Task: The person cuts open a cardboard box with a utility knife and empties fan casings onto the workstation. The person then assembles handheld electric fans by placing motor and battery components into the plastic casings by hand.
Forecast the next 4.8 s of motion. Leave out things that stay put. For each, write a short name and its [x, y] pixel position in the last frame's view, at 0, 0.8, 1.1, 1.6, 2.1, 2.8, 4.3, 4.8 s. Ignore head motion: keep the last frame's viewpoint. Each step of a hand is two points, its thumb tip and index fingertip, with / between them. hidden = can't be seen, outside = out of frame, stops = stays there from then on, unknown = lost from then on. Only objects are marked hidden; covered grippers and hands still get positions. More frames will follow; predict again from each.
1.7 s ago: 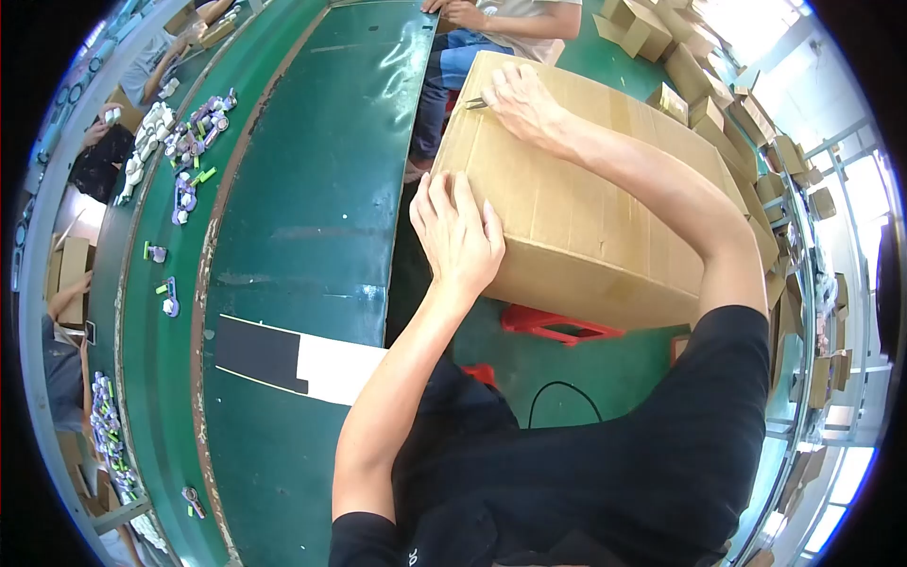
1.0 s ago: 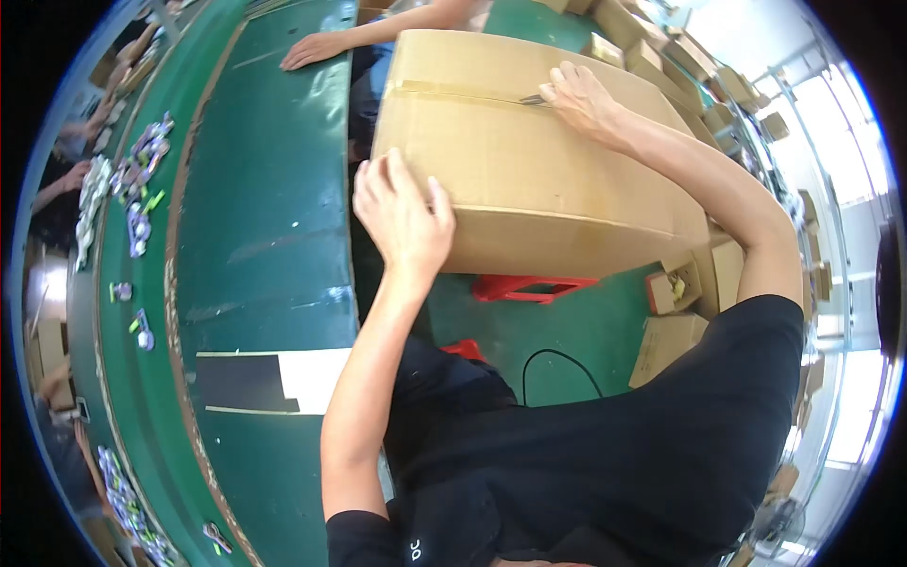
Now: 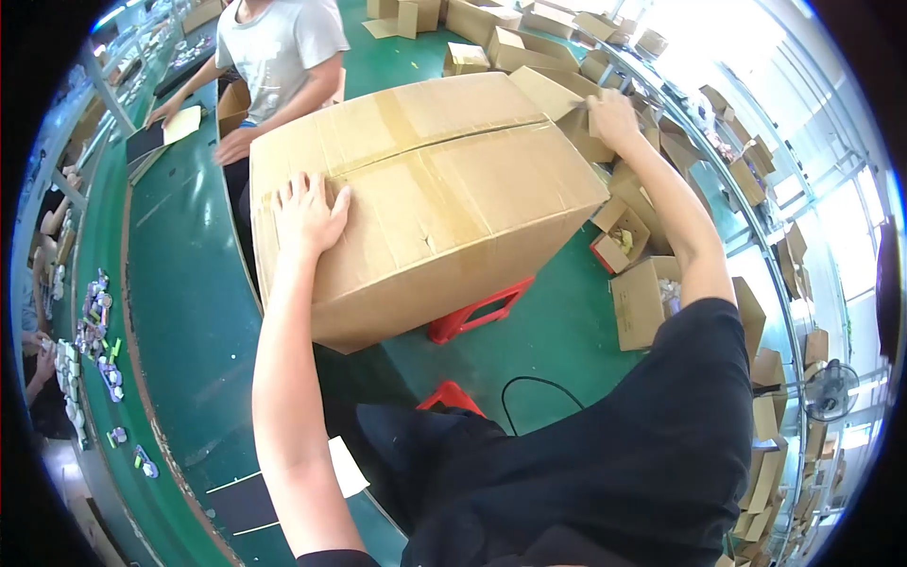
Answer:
large cardboard box: [418, 198] [416, 194] [402, 197] [406, 228] [383, 341] [369, 536] stops
utility knife: hidden [489, 106] [512, 95] [574, 153] hidden hidden hidden hidden
left hand: [346, 192]/[314, 174] [330, 160]/[309, 184] [326, 125]/[309, 154] [441, 415]/[408, 405] [441, 417]/[421, 404] outside outside [424, 481]/[417, 472]
right hand: [595, 112]/[594, 103] [509, 119]/[499, 114] [525, 112]/[512, 100] [596, 159]/[586, 149] unknown

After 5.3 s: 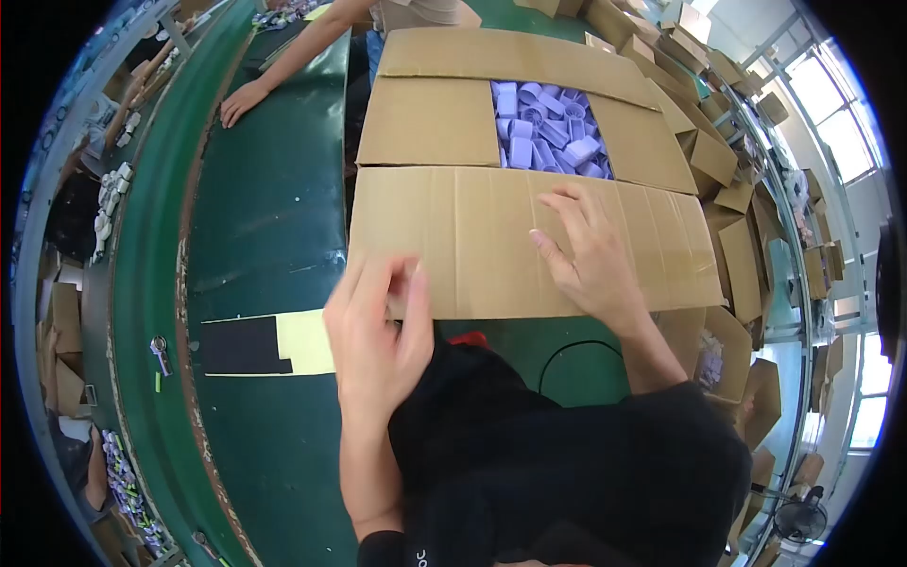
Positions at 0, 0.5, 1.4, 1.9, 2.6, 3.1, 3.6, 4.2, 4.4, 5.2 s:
large cardboard box: [531, 163] [526, 145] [504, 131] [498, 136] [462, 139] [484, 117] [529, 132] [537, 115] [531, 115] [499, 116]
left hand: [415, 269]/[412, 267] [520, 158]/[499, 148] [488, 141]/[496, 114] [496, 150]/[492, 124] [504, 159]/[492, 130] [489, 136]/[486, 108] [491, 85]/[488, 70] [496, 126]/[493, 103] unknown
right hand: [539, 241]/[543, 208] [548, 246]/[555, 216] [565, 65]/[577, 27] [411, 76]/[380, 66] [386, 78]/[384, 67] [434, 36]/[446, 29] [618, 81]/[628, 56] [665, 43]/[659, 37] unknown

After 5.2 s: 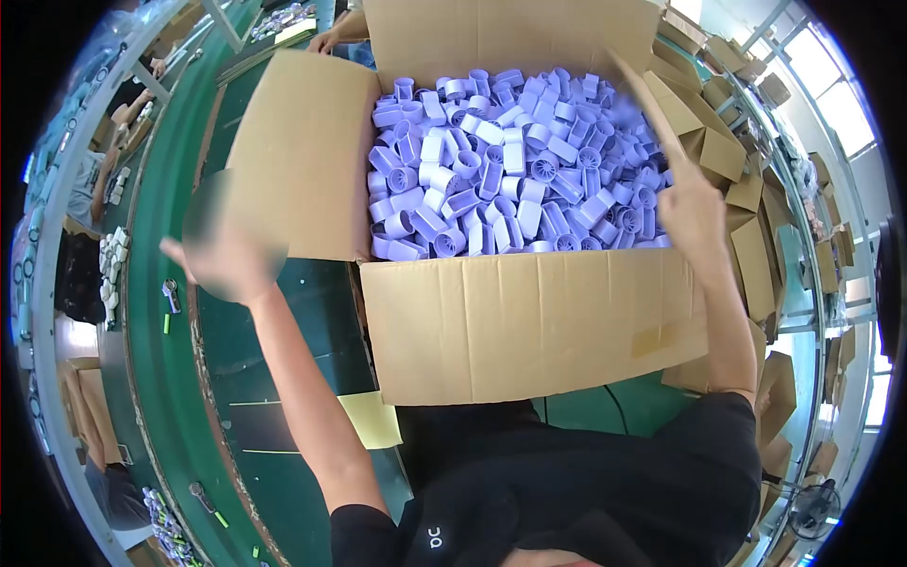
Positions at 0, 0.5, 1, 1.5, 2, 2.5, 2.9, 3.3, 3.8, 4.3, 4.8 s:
large cardboard box: [517, 213] [514, 216] [513, 208] [513, 219] [517, 254] [531, 251] [329, 450] stops
fan motor assembly with green battery: [170, 295] [170, 295] [170, 295] [170, 295] [170, 295] [170, 295] [170, 295] [170, 295] [170, 295] [170, 295] [164, 200]
fan motor assembly with green battery: [201, 496] [201, 496] [201, 496] [201, 496] [201, 496] [201, 496] [201, 496] [201, 496] [201, 496] [201, 496] [114, 402]
left hand: [214, 223]/[190, 230] [342, 216]/[312, 203] [377, 214]/[329, 207] [384, 245]/[368, 226] [381, 301]/[359, 269] [370, 295]/[336, 276] [390, 450]/[339, 441] [398, 507]/[377, 508] [354, 416]/[313, 402] [236, 432]/[211, 431] [164, 382]/[158, 397]
right hand: [674, 189]/[673, 147] [710, 192]/[702, 207] [694, 179]/[695, 182] [685, 173]/[677, 181] [689, 201]/[686, 205] [691, 183]/[689, 179] [516, 452]/[499, 461] [418, 431]/[406, 437] [473, 418]/[455, 415] [378, 366]/[350, 355] [173, 220]/[167, 206]

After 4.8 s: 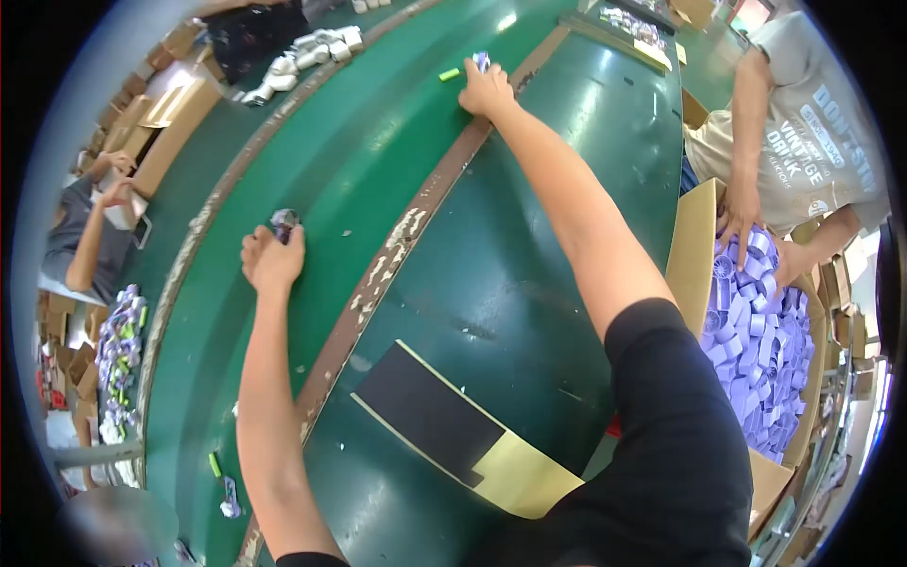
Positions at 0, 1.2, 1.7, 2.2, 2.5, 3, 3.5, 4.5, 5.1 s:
black and yellow foam pad sheet: [475, 439] [475, 439] [475, 439] [475, 439] [475, 439] [475, 439] [475, 439] [475, 439] [453, 480]
fan motor assembly with green battery: [480, 64] [342, 451] [285, 538] [285, 538] hidden hidden hidden hidden hidden
fan motor assembly with green battery: [283, 225] [248, 384] outside hidden hidden hidden hidden hidden hidden
fan motor assembly with green battery: hidden [254, 430] outside hidden hidden hidden hidden hidden hidden
fan motor assembly with green battery: [230, 495] [230, 495] [230, 495] [225, 494] outside hidden hidden hidden hidden
fan motor assembly with green battery: hidden [184, 565] [184, 565] [184, 565] [184, 565] [184, 565] [175, 491] [279, 548] [287, 559]
left hand: [293, 227]/[264, 233] [268, 382]/[251, 368] outside outside outside outside [185, 503]/[162, 484] [270, 554]/[260, 545] outside/[358, 566]
right hand: [466, 90]/[469, 70] [355, 487]/[339, 486] [298, 561]/[270, 563] [238, 483]/[227, 478] outside [305, 537]/[281, 523] [304, 536]/[288, 516] [449, 508]/[447, 471] outside/[478, 532]

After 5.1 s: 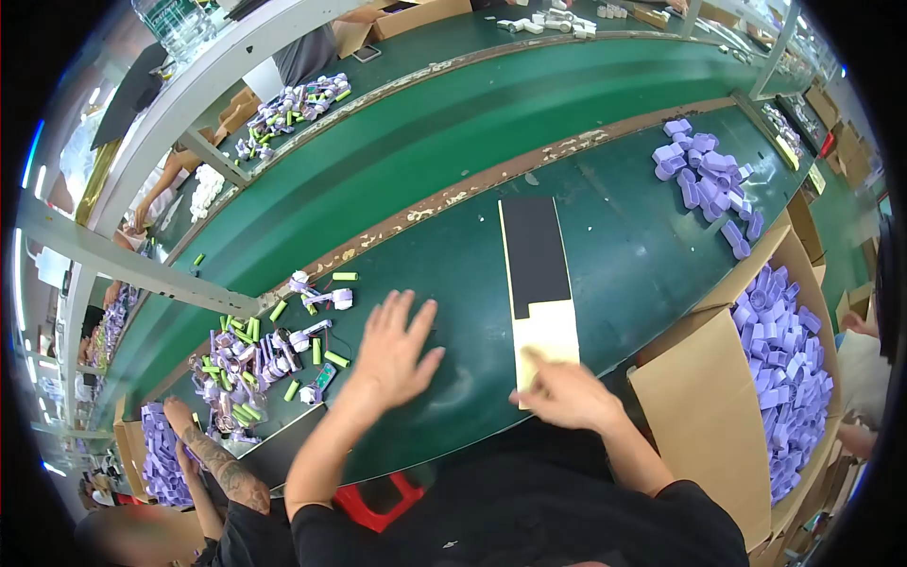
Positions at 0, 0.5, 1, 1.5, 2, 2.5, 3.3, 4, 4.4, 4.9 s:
black and yellow foam pad sheet: [540, 301] [545, 306] [516, 325] [500, 320] stops
smartphone: hidden hidden hidden hidden hidden hidden [399, 496] [397, 513] [436, 499] [428, 466]
left hand: [434, 353]/[428, 301] [563, 417]/[568, 370] [469, 446]/[483, 423] [429, 465]/[428, 458] [443, 444]/[438, 442] [422, 459]/[422, 452] [387, 504]/[404, 483] [392, 525]/[405, 501] [451, 515]/[424, 491] [450, 473]/[431, 461]
right hand: [526, 389]/[538, 348] [559, 301]/[561, 272] [532, 347]/[549, 307] [520, 356]/[541, 315] [528, 359]/[557, 322] [528, 357]/[550, 322] [500, 337]/[512, 306] [393, 387]/[391, 345] [417, 372]/[413, 336] [477, 353]/[482, 317]

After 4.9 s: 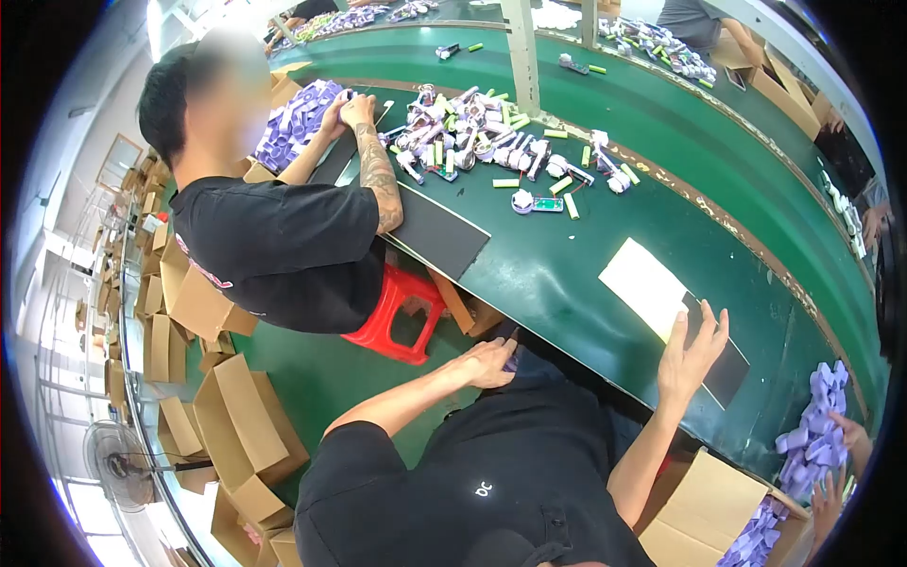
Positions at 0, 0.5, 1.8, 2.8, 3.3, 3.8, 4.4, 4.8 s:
black and yellow foam pad sheet: [676, 319] [676, 319] [669, 323] [668, 333] [688, 345] [689, 326] [704, 342] [704, 342]
fan motor assembly with green battery: [614, 174] [614, 174] [614, 174] [620, 179] [642, 168] [686, 193] [716, 329] [718, 345]
left hand: [516, 372]/[511, 349] [540, 357]/[535, 341] [652, 309]/[670, 275] [611, 177]/[633, 162] [639, 168]/[644, 158] [688, 194]/[698, 180] [706, 312]/[740, 311] [771, 316]/[795, 318]
right hand: [682, 316]/[706, 301] [649, 315]/[676, 294] [661, 334]/[685, 323] [683, 319]/[697, 305] [683, 321]/[702, 302] [684, 298]/[702, 275] [711, 329]/[719, 317] [714, 352]/[735, 346]

